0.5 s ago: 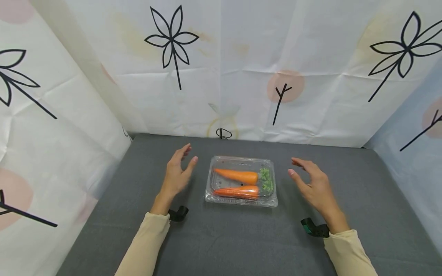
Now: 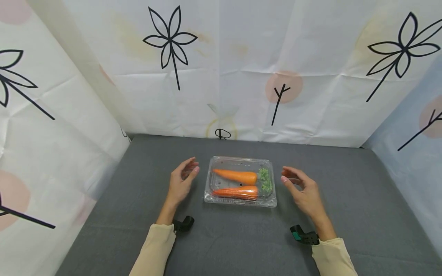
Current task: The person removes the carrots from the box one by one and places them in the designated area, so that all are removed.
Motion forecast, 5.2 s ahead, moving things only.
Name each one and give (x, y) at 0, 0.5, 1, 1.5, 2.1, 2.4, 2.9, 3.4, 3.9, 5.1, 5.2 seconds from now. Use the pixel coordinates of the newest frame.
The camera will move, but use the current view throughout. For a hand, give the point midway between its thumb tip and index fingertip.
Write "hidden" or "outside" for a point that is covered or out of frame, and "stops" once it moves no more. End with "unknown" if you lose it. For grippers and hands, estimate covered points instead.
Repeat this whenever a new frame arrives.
left hand: (195, 164) (199, 174) (202, 179) (204, 182) stops
right hand: (283, 175) (281, 180) (271, 189) (269, 194) (269, 195) (269, 196) (270, 197) (271, 205) (271, 208) (271, 205) (271, 205)

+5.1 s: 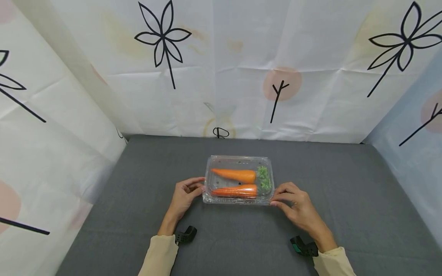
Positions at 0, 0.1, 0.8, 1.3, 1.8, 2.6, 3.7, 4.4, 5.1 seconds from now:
left hand: (204, 185) (204, 185) (204, 185) (203, 185) (204, 184) (204, 184) (204, 188) (205, 193) (206, 195)
right hand: (271, 205) (271, 205) (270, 202) (270, 198) (274, 183) (273, 143) (270, 118) (268, 126) (265, 138)

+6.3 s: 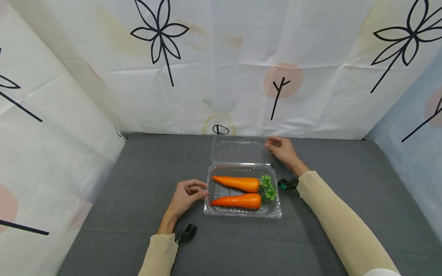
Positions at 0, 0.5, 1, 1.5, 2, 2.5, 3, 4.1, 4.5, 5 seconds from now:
light orange carrot with green top: (242, 183) (242, 183) (242, 183) (241, 184) (240, 184) (241, 184) (241, 185) (242, 175) (257, 167) (291, 169)
right hand: (267, 141) (255, 146) (240, 178) (241, 185) (242, 186) (243, 186) (242, 186) (244, 177) (260, 170) (293, 172)

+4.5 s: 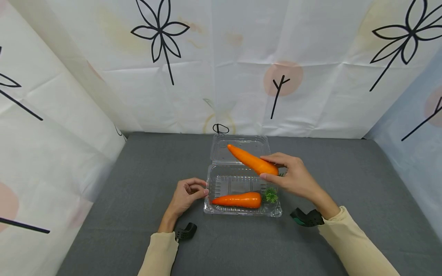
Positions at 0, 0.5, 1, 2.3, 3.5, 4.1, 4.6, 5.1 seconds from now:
light orange carrot with green top: (258, 163) (290, 165) (333, 168) (379, 181) stops
right hand: (260, 168) (293, 169) (336, 171) (387, 187) (389, 187) (391, 186) (395, 184) (391, 175)

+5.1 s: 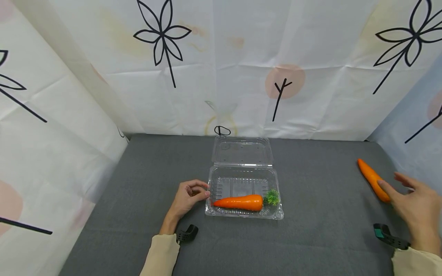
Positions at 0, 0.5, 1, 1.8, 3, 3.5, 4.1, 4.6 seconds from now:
dark orange carrot with green top: (245, 202) (245, 202) (245, 202) (245, 202) (245, 203) (245, 203) (244, 200) (253, 187)
right hand: (395, 178) (354, 169) (317, 170) (263, 188) (245, 205) (245, 205) (244, 203) (254, 192)

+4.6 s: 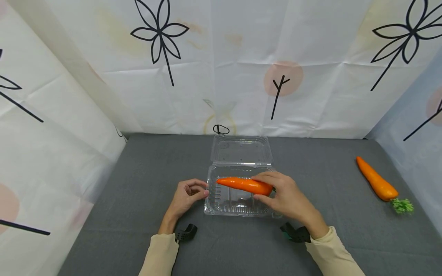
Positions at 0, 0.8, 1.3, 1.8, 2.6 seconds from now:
dark orange carrot with green top: (251, 186) (296, 162) (319, 159) (332, 166) (343, 174)
right hand: (252, 190) (298, 167) (320, 163) (331, 169) (345, 179)

